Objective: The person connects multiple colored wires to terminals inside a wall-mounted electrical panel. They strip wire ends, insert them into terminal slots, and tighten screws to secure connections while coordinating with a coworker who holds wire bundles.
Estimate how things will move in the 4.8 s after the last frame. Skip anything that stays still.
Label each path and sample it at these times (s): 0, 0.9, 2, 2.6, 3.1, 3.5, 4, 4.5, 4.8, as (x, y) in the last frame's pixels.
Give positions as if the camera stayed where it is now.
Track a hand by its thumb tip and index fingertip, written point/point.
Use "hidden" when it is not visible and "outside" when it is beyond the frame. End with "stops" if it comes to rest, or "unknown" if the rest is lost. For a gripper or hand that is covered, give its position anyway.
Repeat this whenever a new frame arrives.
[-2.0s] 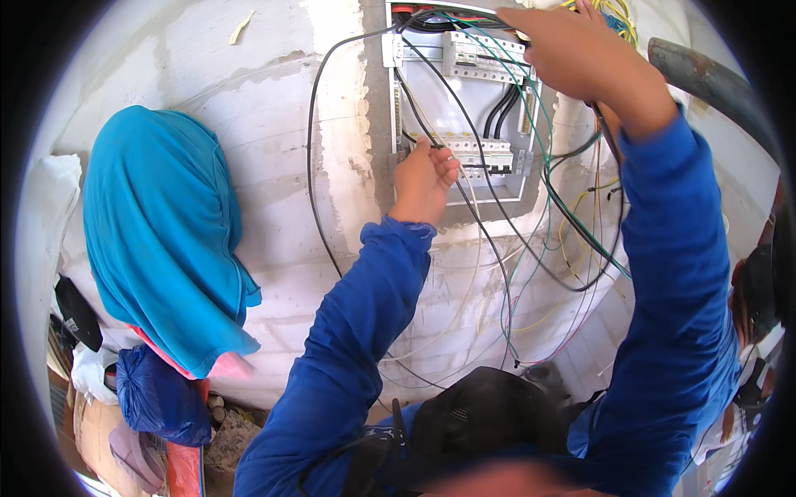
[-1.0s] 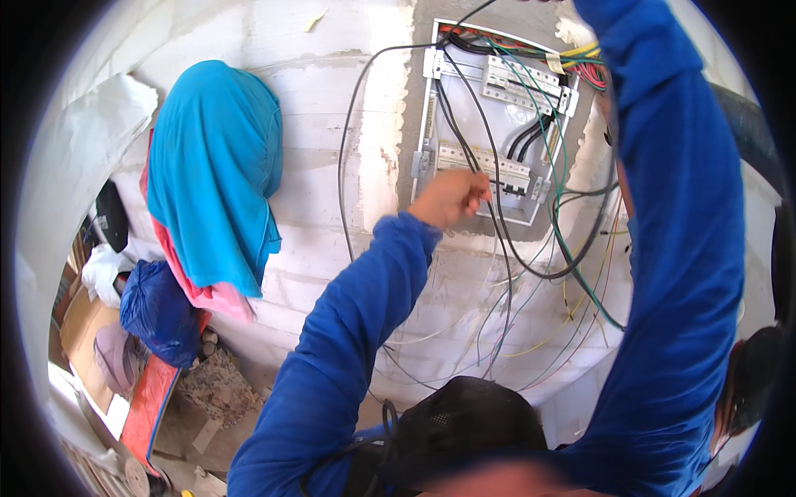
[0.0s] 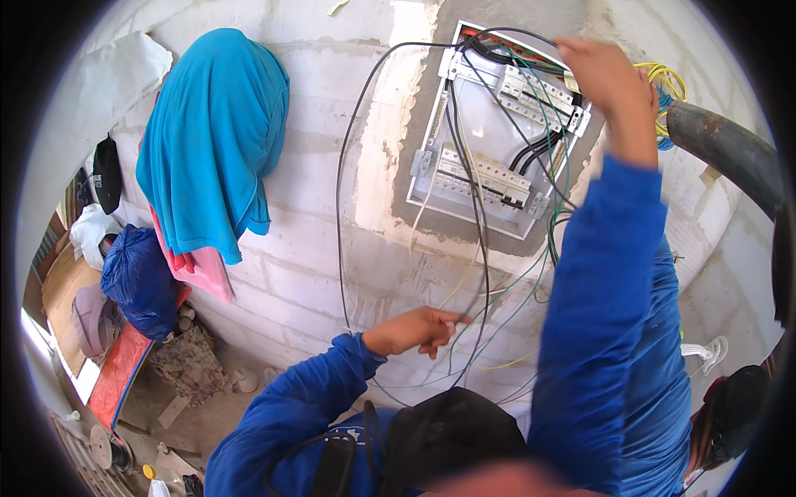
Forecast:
long black wire: (484, 236) (427, 253) (435, 266) (425, 264) (432, 253) (422, 214) (435, 212) (456, 202) (437, 207)
left hand: (454, 331)/(470, 324) (330, 395)/(345, 385) (160, 424)/(175, 437) (237, 437)/(246, 438) (201, 377)/(227, 345) (360, 292)/(348, 255) (419, 271)/(437, 260) (393, 249)/(421, 242) (360, 246)/(389, 262)
right hand: (558, 43)/(551, 35) (536, 116)/(536, 85) (545, 15)/(546, 10) (492, 41)/(493, 36) (497, 76)/(491, 54) (501, 60)/(489, 46) (544, 28)/(528, 24) (513, 34)/(543, 54) (523, 15)/(542, 39)

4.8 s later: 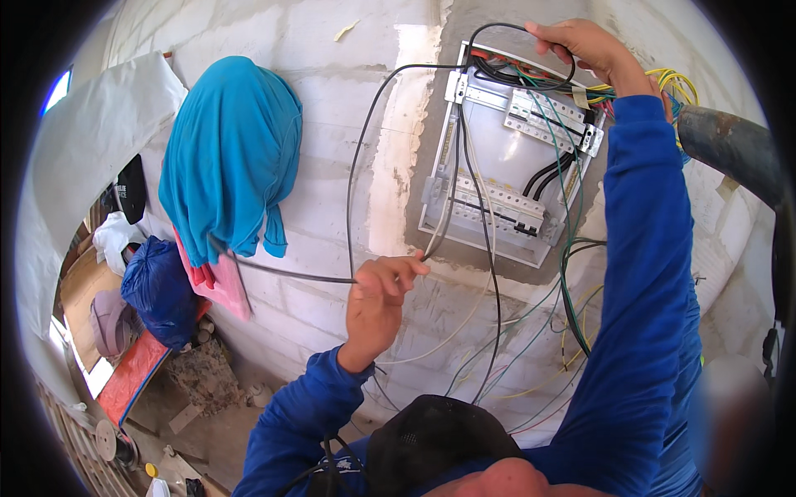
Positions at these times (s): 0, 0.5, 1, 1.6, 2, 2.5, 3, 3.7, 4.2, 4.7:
long black wire: (440, 236) (435, 229) (451, 246) (430, 256) (439, 258) (438, 255) (453, 256) (441, 258) (405, 273) (411, 255)
left hand: (360, 275)/(391, 291) (370, 271)/(393, 284) (300, 304)/(339, 329) (280, 327)/(314, 353) (302, 332)/(336, 353) (278, 360)/(299, 381) (300, 357)/(323, 377) (304, 372)/(321, 389) (265, 416)/(283, 426) (283, 403)/(297, 411)
right hand: (524, 29)/(547, 54) (502, 30)/(511, 51) (483, 62)/(500, 65) (531, 53)/(518, 68) (511, 58)/(529, 75) (498, 54)/(489, 75) (490, 61)/(501, 73) (493, 58)/(491, 73) (489, 73)/(490, 68) (487, 80)/(482, 74)

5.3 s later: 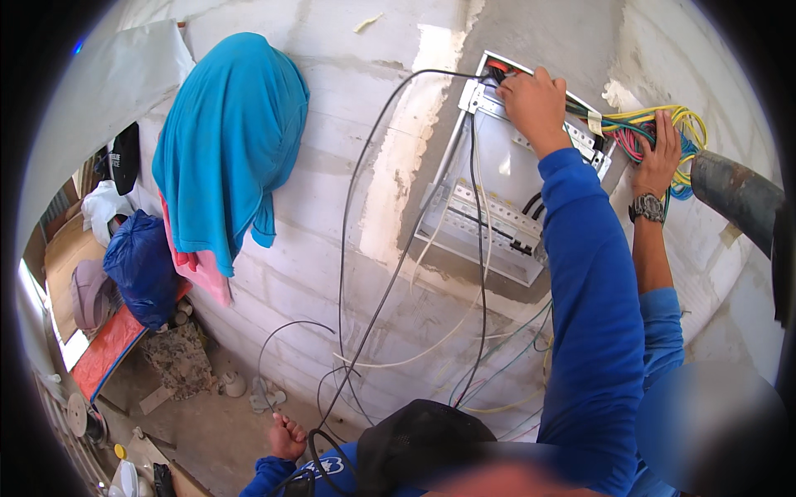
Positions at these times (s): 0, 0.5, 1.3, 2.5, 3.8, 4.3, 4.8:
long black wire: (400, 263) (398, 264) (412, 271) (455, 274) (469, 274) (441, 270) (454, 259)
left hand: (272, 412)/(284, 420) (270, 412)/(281, 419) (277, 414)/(290, 420) (288, 405)/(303, 413) (458, 175)/(447, 171) (464, 147)/(457, 155) (471, 141)/(461, 148)
right hand: (503, 91)/(509, 92) (503, 90)/(506, 54) (498, 90)/(479, 34) (494, 72)/(481, 34) (493, 64)/(479, 35) (489, 71)/(478, 37) (490, 75)/(482, 42)

